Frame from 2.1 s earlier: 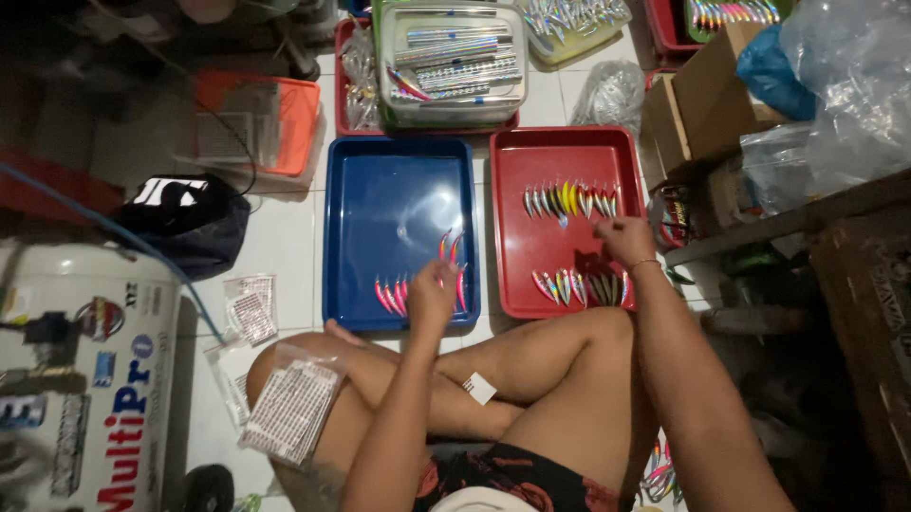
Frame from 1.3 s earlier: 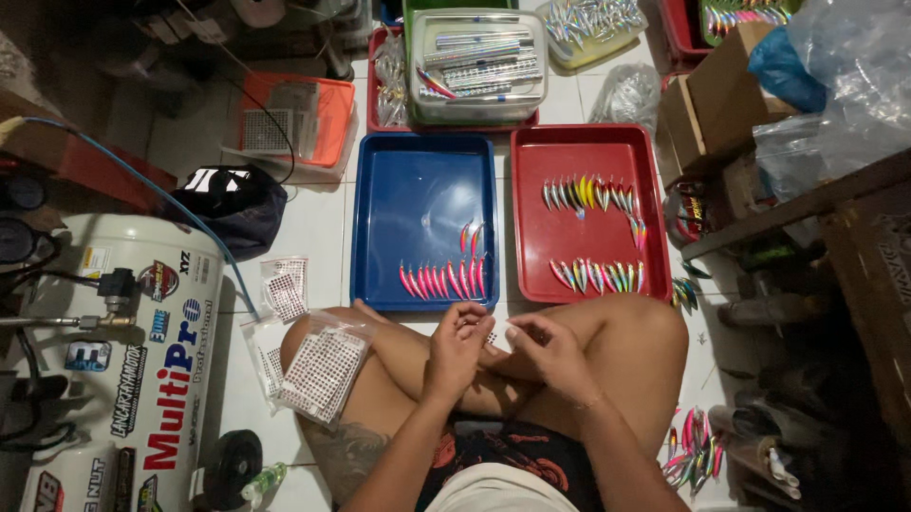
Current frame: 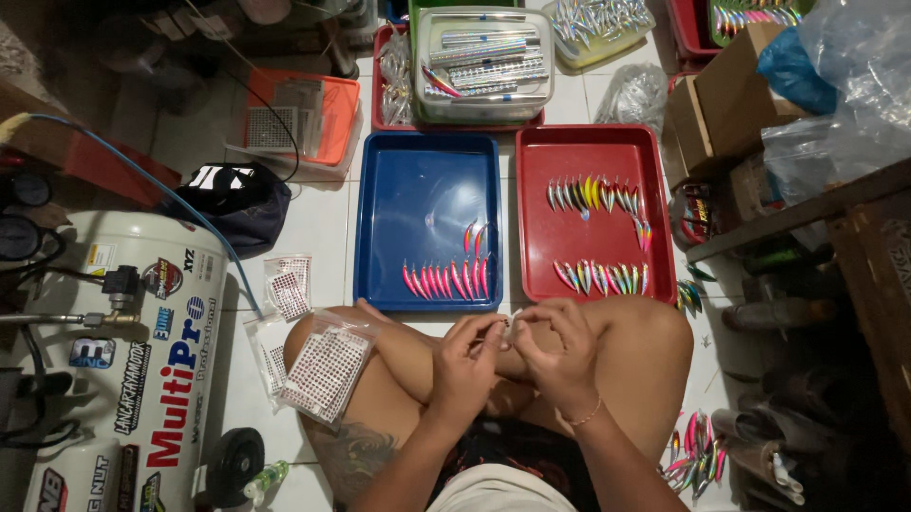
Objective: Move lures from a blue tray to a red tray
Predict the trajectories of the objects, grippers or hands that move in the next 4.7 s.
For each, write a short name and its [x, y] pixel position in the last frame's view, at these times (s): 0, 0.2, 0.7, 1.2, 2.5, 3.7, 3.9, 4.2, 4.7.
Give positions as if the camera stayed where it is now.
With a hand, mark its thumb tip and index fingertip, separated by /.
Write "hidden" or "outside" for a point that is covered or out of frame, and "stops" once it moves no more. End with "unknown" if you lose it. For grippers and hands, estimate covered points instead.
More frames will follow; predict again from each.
small white eye-sticker sheet: [505, 336] [504, 330] [507, 331] [504, 325] [511, 324] [504, 320] [506, 320] [508, 314] [506, 308]
right hand: [520, 320]/[521, 316] [512, 324]/[515, 317] [519, 320]/[521, 315] [513, 322]/[528, 301] [515, 329]/[527, 290] [508, 322]/[528, 283] [510, 325]/[522, 298] [513, 320]/[534, 288] [514, 324]/[545, 283]

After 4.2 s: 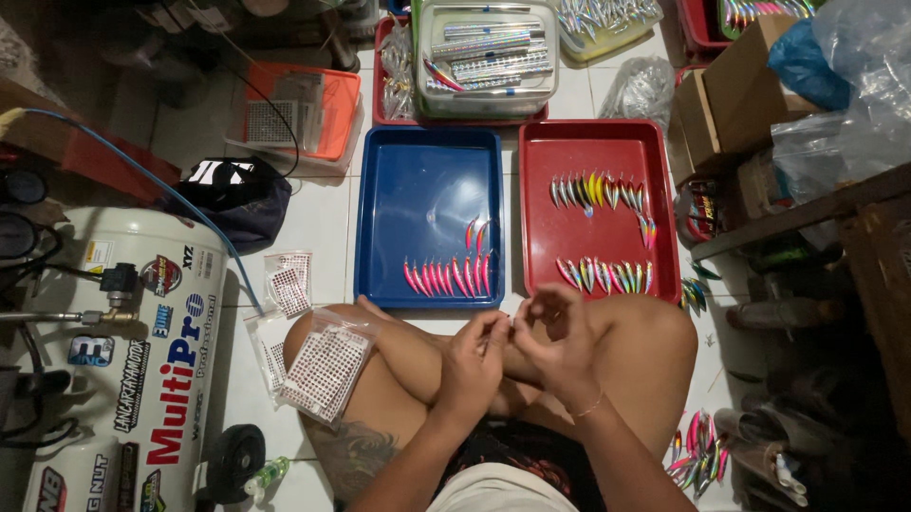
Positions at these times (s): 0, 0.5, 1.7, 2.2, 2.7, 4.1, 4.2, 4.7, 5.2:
small white eye-sticker sheet: [511, 313] [509, 307] [508, 321] [508, 322] [509, 321] [506, 385] stops
pink and blue fishing lure: [643, 228] [643, 228] [643, 228] [643, 228] [643, 228] [643, 218] [634, 221] [570, 238] [493, 348]
left hand: [503, 323]/[507, 319] [503, 318]/[506, 310] [503, 326]/[506, 317] [505, 329]/[508, 319] [507, 328]/[512, 318] [493, 336]/[498, 329] [495, 335]/[499, 327] [495, 314]/[499, 299] [494, 357]/[499, 340]
right hand: [516, 320]/[538, 288] [517, 325]/[548, 283] [517, 327]/[527, 296] [515, 329]/[525, 299] [515, 330]/[526, 306] [647, 228]/[656, 225] [641, 232]/[651, 228] [565, 249]/[571, 242] [514, 354]/[517, 356]

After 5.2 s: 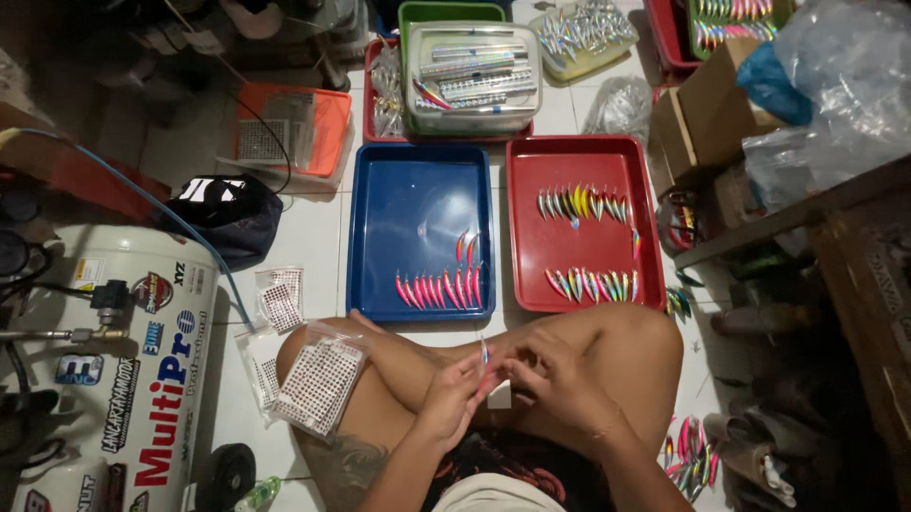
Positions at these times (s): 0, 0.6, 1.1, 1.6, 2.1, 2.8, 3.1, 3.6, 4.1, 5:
pink and blue fishing lure: [485, 356] [487, 347] [477, 337] [483, 335] [488, 342] [493, 347] [496, 349] [497, 348] [487, 340] [493, 346]
left hand: [487, 366]/[491, 349] [488, 358]/[492, 345] [479, 347]/[486, 337] [486, 352]/[488, 339] [493, 356]/[491, 343] [501, 366]/[498, 349] [505, 367]/[500, 353] [504, 367]/[500, 353] [489, 348]/[495, 334] [492, 352]/[503, 330]
right hand: [506, 361]/[509, 363] [510, 353]/[507, 350] [504, 351]/[506, 330] [515, 348]/[508, 335] [517, 344]/[518, 338] [504, 348]/[505, 334] [506, 352]/[505, 337] [507, 349]/[508, 337] [528, 342]/[526, 337] [523, 340]/[526, 333]

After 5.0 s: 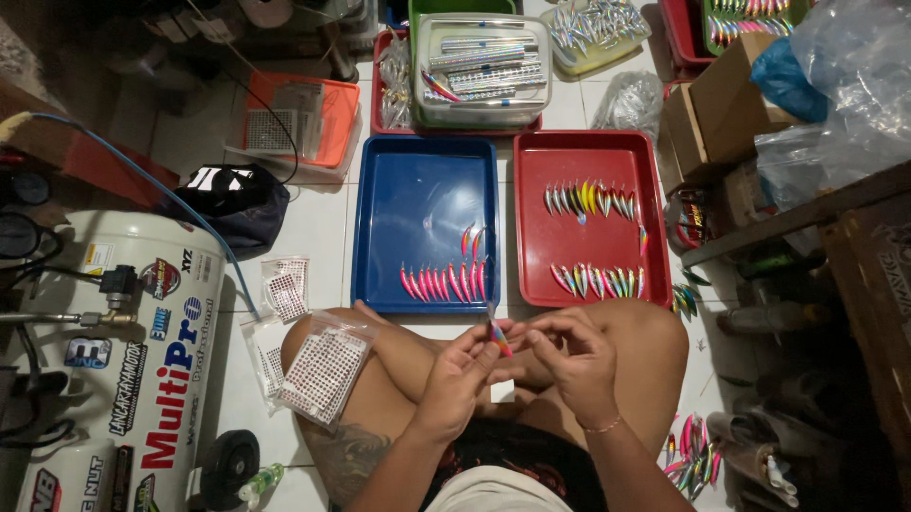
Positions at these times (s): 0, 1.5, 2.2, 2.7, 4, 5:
pink and blue fishing lure: [500, 338] [504, 331] [439, 233] [459, 240] stops
red-headed silver fishing lure: [632, 205] [632, 205] [632, 205] [632, 205] [617, 217] [491, 312]
left hand: [498, 345]/[510, 323] [506, 351]/[514, 325] [453, 237]/[448, 235] [461, 243]/[458, 246] [502, 252]/[501, 242] [494, 320]/[498, 308]
right hand: [530, 333]/[533, 327] [511, 339]/[511, 325] [670, 174]/[666, 176] [638, 220]/[641, 217] [613, 220]/[609, 227] [534, 321]/[533, 297]

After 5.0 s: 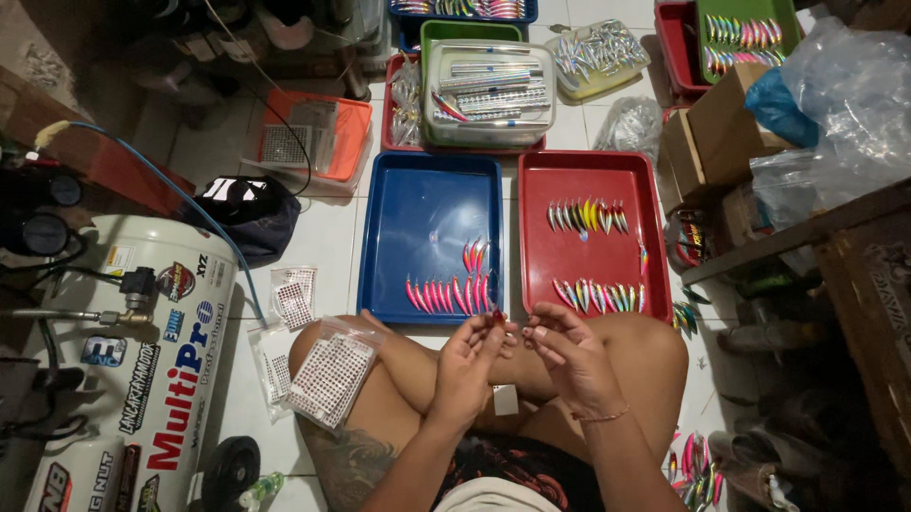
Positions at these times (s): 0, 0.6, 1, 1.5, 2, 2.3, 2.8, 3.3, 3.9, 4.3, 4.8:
red-headed silver fishing lure: [497, 321] [505, 327] [502, 328] [494, 339] [506, 334] [509, 338] stops
left hand: [499, 329]/[504, 318] [510, 341]/[512, 326] [505, 341]/[509, 327] [495, 341]/[499, 331] [508, 346]/[506, 331] [515, 351]/[512, 340] [517, 353]/[515, 340] [520, 357]/[516, 345] [514, 345]/[522, 336] [512, 344]/[515, 328] [510, 339]/[525, 325]
right hand: [539, 332]/[537, 309] [528, 335]/[537, 309] [524, 333]/[525, 329] [520, 340]/[520, 334] [529, 331]/[529, 329] [523, 338]/[524, 332] [521, 338]/[523, 332] [523, 345]/[525, 333] [548, 340]/[549, 336] [537, 349]/[536, 340] [544, 331]/[549, 325]

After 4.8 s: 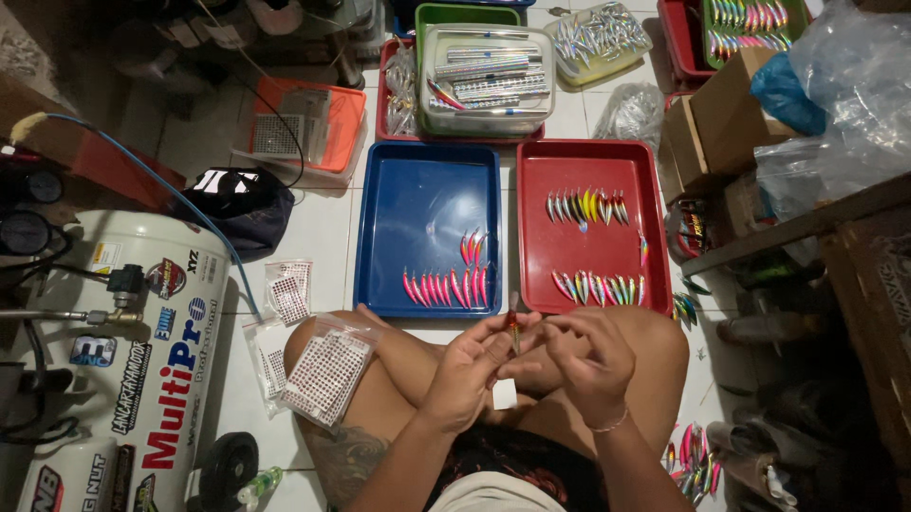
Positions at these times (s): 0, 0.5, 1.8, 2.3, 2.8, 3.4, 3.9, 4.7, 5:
red-headed silver fishing lure: [514, 333] [523, 329] [522, 330] [518, 335] [503, 302] [448, 240] stops
rainbow fishing lure: [643, 250] [643, 250] [643, 250] [643, 250] [643, 250] hidden hidden [626, 214] [539, 244]
left hand: [510, 337]/[525, 321] [517, 345]/[525, 323] [518, 346]/[531, 323] [513, 341]/[530, 323] [493, 297]/[506, 282] [451, 240]/[445, 246] [457, 248]/[452, 255] [454, 235]/[447, 240] [511, 256]/[517, 249]
right hand: [545, 328]/[550, 322] [534, 329]/[535, 323] [532, 332]/[537, 316] [548, 321]/[546, 312] [659, 240]/[645, 255] [635, 230]/[648, 231] [646, 233]/[655, 233] [626, 225]/[639, 229] [544, 245]/[535, 267]

